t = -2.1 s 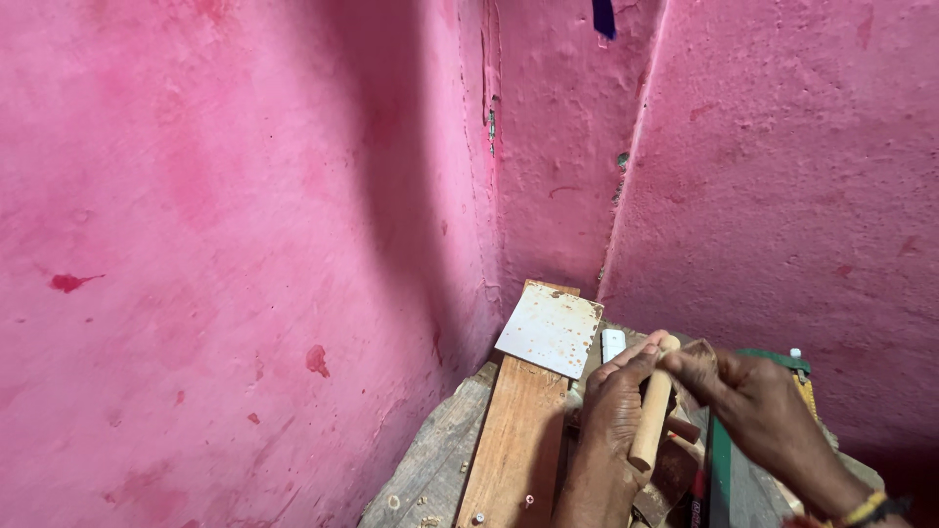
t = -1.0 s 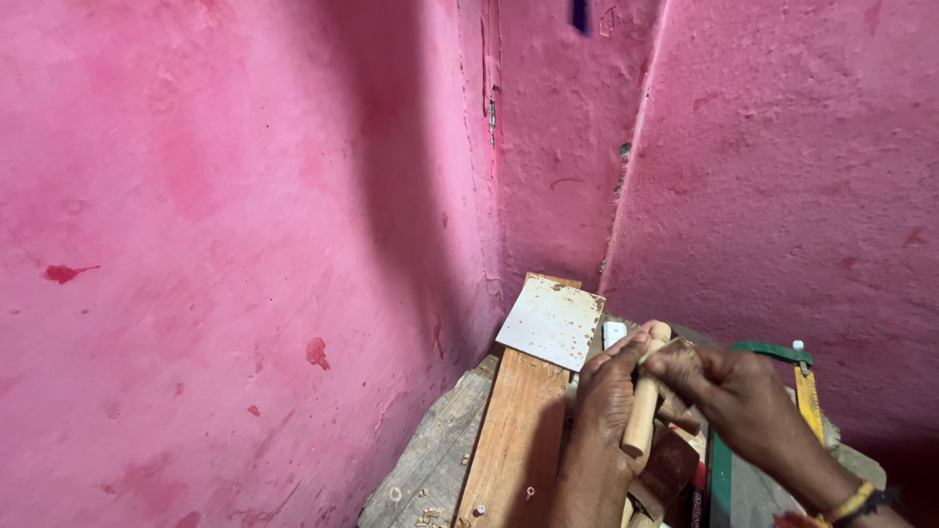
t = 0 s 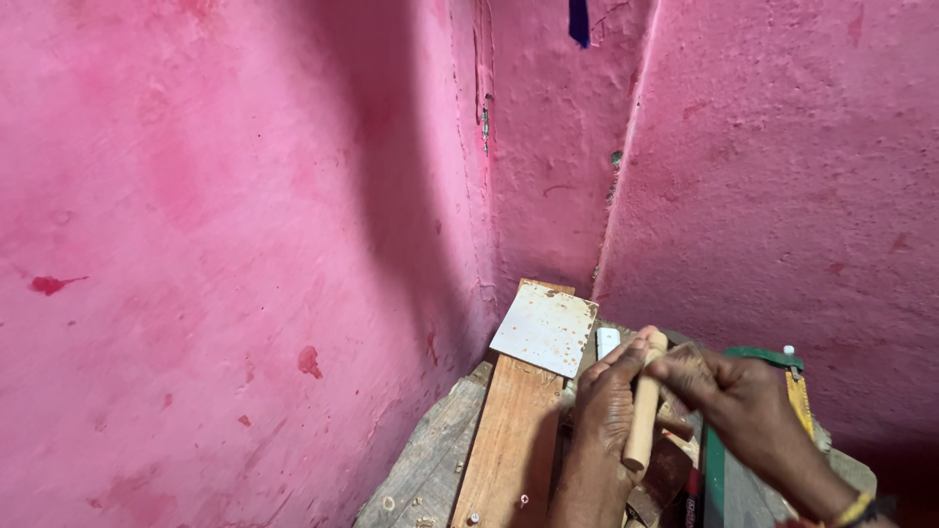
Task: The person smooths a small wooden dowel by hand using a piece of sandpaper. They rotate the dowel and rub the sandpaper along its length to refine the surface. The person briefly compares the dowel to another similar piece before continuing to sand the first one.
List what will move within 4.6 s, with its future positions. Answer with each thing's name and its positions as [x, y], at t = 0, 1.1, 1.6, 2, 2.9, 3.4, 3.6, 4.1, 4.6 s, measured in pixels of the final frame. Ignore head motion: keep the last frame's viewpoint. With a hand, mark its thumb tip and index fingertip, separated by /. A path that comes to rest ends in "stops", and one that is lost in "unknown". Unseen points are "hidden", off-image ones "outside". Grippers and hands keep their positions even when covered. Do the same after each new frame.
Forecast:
small piece of sandpaper: [676, 356] [681, 361] [677, 366] [673, 359] [681, 365] [662, 374] [659, 377] [672, 359] [674, 368]
right hand: [659, 367]/[656, 383] [663, 360]/[664, 379] [659, 368]/[660, 385] [655, 362]/[663, 385] [659, 362]/[656, 380] [651, 382]/[644, 394] [644, 386]/[646, 396] [660, 365]/[658, 381] [653, 371]/[650, 387]

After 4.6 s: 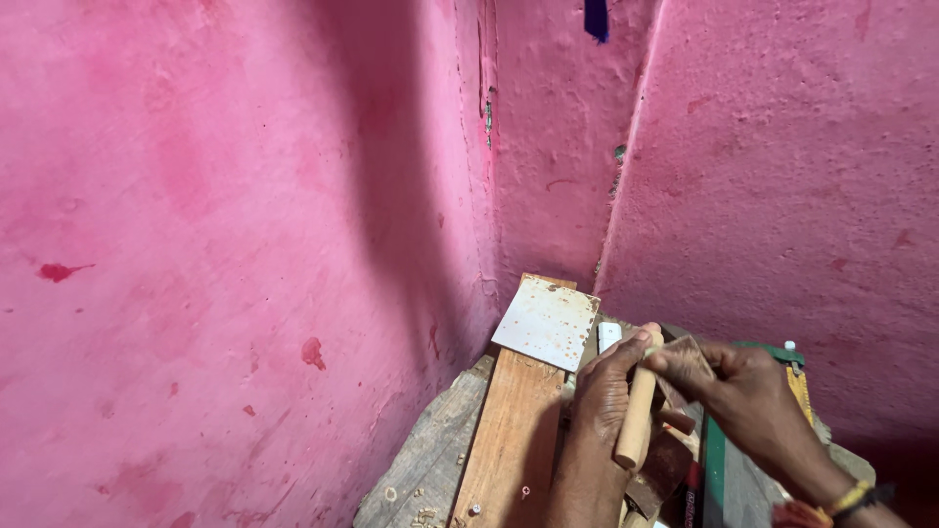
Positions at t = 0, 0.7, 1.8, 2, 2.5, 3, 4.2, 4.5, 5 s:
wooden dowel with single-groove knob: [640, 399] [639, 395] [703, 385] [714, 380] [702, 366] [766, 337] [791, 341] [775, 337] [718, 340]
small piece of sandpaper: [681, 358] [666, 367] [760, 299] [740, 302] [709, 320] [778, 288] [807, 304] [803, 305] [744, 313]
wooden dowel with double-groove knob: [671, 418] [671, 418] [671, 418] [671, 418] [671, 418] [665, 408] [674, 358] [715, 329] [692, 334]
left hand: [646, 338]/[655, 332] [636, 331]/[655, 316] [669, 321]/[670, 300] [679, 321]/[677, 297] [634, 309]/[641, 311] [649, 422]/[640, 380] [689, 367]/[687, 368] [738, 392]/[730, 377] [711, 391]/[705, 381]
right hand: [659, 360]/[656, 377] [649, 376]/[644, 382] [778, 308]/[739, 324] [751, 313]/[716, 334] [723, 328]/[697, 354] [790, 303]/[754, 306] [811, 312]/[772, 317] [800, 316]/[768, 310] [748, 328]/[713, 320]

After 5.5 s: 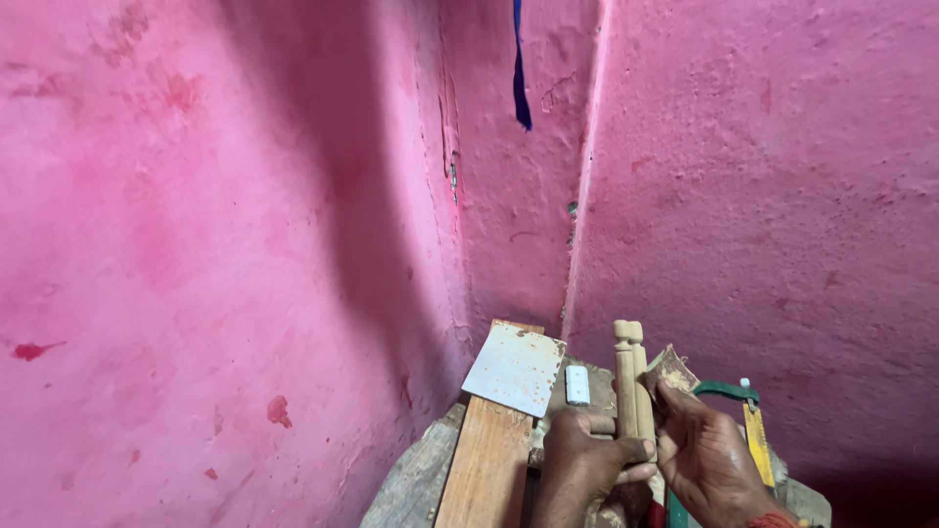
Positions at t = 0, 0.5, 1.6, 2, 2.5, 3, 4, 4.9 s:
wooden dowel with single-groove knob: [641, 390] [642, 389] [643, 392] [643, 391] [642, 394] [642, 393] [644, 391] [622, 371]
wooden dowel with double-groove knob: [625, 387] [622, 386] [624, 388] [624, 388] [625, 391] [624, 391] [625, 388] [603, 372]
left hand: [650, 447]/[641, 437] [646, 447]/[641, 435] [647, 446]/[638, 436] [647, 447]/[639, 436] [648, 449]/[639, 437] [649, 450]/[640, 441] [650, 449]/[636, 437] [627, 427]/[625, 423]
right hand: [673, 387]/[641, 380] [676, 389]/[654, 386] [675, 391]/[649, 389] [673, 390]/[642, 386] [673, 392]/[645, 387] [675, 393]/[645, 389] [677, 394]/[650, 388] [709, 356]/[720, 406]

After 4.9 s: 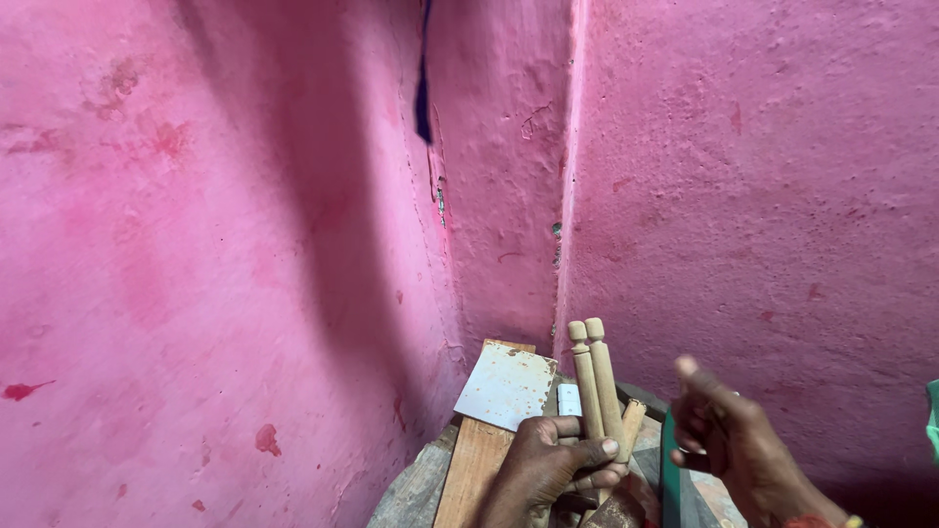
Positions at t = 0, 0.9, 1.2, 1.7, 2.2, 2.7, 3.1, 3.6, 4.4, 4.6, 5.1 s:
wooden dowel with single-groove knob: [606, 386] [623, 396] [649, 390] [647, 397] [646, 400] [646, 410] stops
wooden dowel with double-groove knob: [587, 387] [604, 395] [590, 391] [561, 389] [564, 400] [566, 409] [563, 408] [561, 408] [564, 418] [562, 443] [558, 461]
left hand: [611, 441]/[611, 436] [629, 455]/[628, 447] [606, 437]/[596, 411] [569, 403]/[561, 386] [567, 400]/[564, 392] [579, 403]/[568, 397] [571, 396]/[574, 405] [555, 394]/[567, 395] [576, 406]/[562, 409] [569, 430]/[556, 439] [549, 466]/[543, 468]
right hand: [690, 368]/[703, 417] [645, 393]/[638, 426] [646, 396]/[632, 404] [658, 387]/[638, 406] [654, 390]/[635, 410] [640, 402]/[639, 409] [643, 401]/[642, 413] [653, 390]/[637, 414] [639, 404]/[639, 417] [654, 396]/[639, 416] [650, 400]/[637, 421]

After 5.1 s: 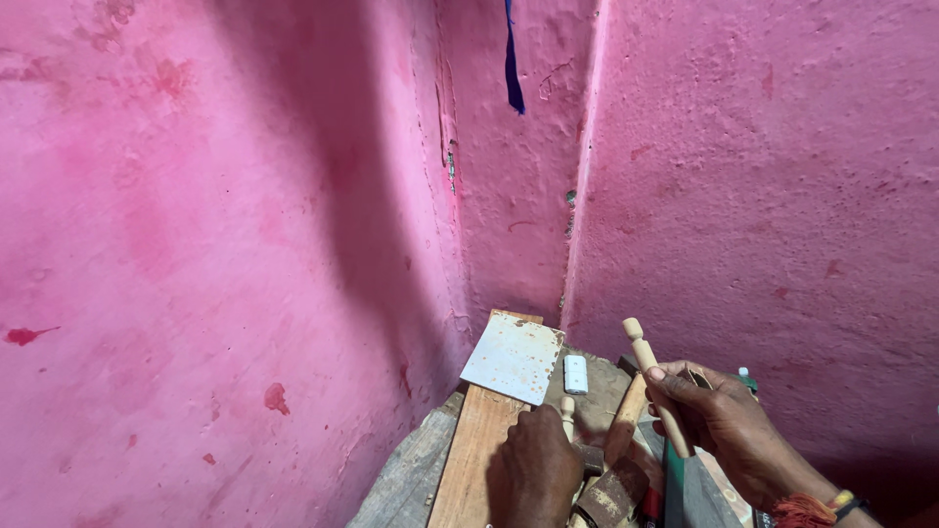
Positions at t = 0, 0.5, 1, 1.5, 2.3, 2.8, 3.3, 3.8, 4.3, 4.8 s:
wooden dowel with single-groove knob: [657, 387] [653, 390] [654, 393] [651, 393] [602, 424] [578, 413] [609, 367] [615, 359] [579, 395] [599, 359]
small piece of sandpaper: [697, 378] [691, 382] [692, 384] [688, 384] [663, 397] [572, 375] [545, 363] [552, 374] [551, 377] [571, 362]
wooden dowel with double-groove knob: [566, 433] [568, 427] [552, 418] [548, 414] hidden hidden hidden hidden hidden hidden
left hand: [557, 438]/[550, 439] [571, 445]/[558, 433] [552, 446]/[540, 430] [547, 443]/[541, 435] [599, 358]/[624, 384] [545, 350]/[570, 372] [544, 364]/[506, 343] [533, 369]/[533, 346] [501, 340]/[550, 343] [540, 342]/[559, 339]
right hand: [662, 375]/[648, 395] [658, 376]/[645, 400] [656, 378]/[647, 404] [654, 376]/[647, 404] [679, 344]/[632, 355] [613, 413]/[619, 420] [639, 377]/[625, 398] [643, 371]/[625, 393] [602, 415]/[600, 421] [618, 379]/[611, 400]

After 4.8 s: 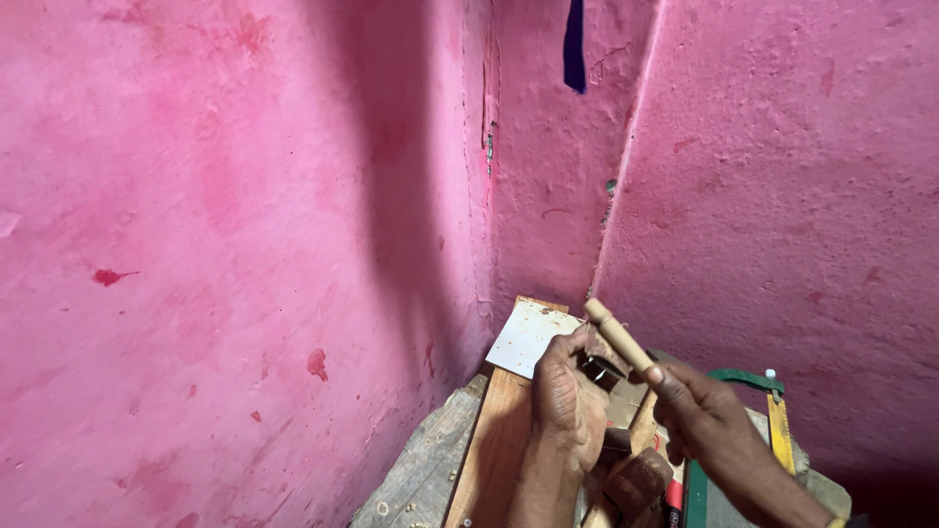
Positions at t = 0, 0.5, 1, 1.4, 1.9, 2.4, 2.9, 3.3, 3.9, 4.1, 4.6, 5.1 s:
wooden dowel with single-groove knob: [631, 349] [641, 353] [610, 383] [630, 391] [608, 390] [612, 401] [614, 409] [609, 397] [605, 415] [612, 392] [610, 400] [610, 419]
small piece of sandpaper: [605, 349] [615, 350] [601, 360] [617, 356] [594, 366] [598, 373] [598, 379] [592, 370] [587, 365] [586, 364] [589, 366] hidden
left hand: [575, 327]/[593, 326] [631, 336]/[629, 331] [587, 326]/[603, 343] [603, 320]/[621, 343] [587, 323]/[602, 342] [588, 337]/[593, 353] [586, 345]/[594, 354] [571, 338]/[591, 347] [564, 346]/[577, 354] [569, 320]/[589, 332] [578, 325]/[591, 339] [574, 338]/[577, 345]
right hand: [650, 369]/[639, 390] [665, 372]/[645, 399] [622, 403]/[612, 415] [661, 398]/[638, 413] [618, 410]/[620, 442] [613, 408]/[631, 455] [614, 418]/[614, 435] [609, 421]/[611, 427] [602, 415]/[611, 443] [634, 403]/[646, 430] [623, 431]/[635, 462] [608, 442]/[601, 463]

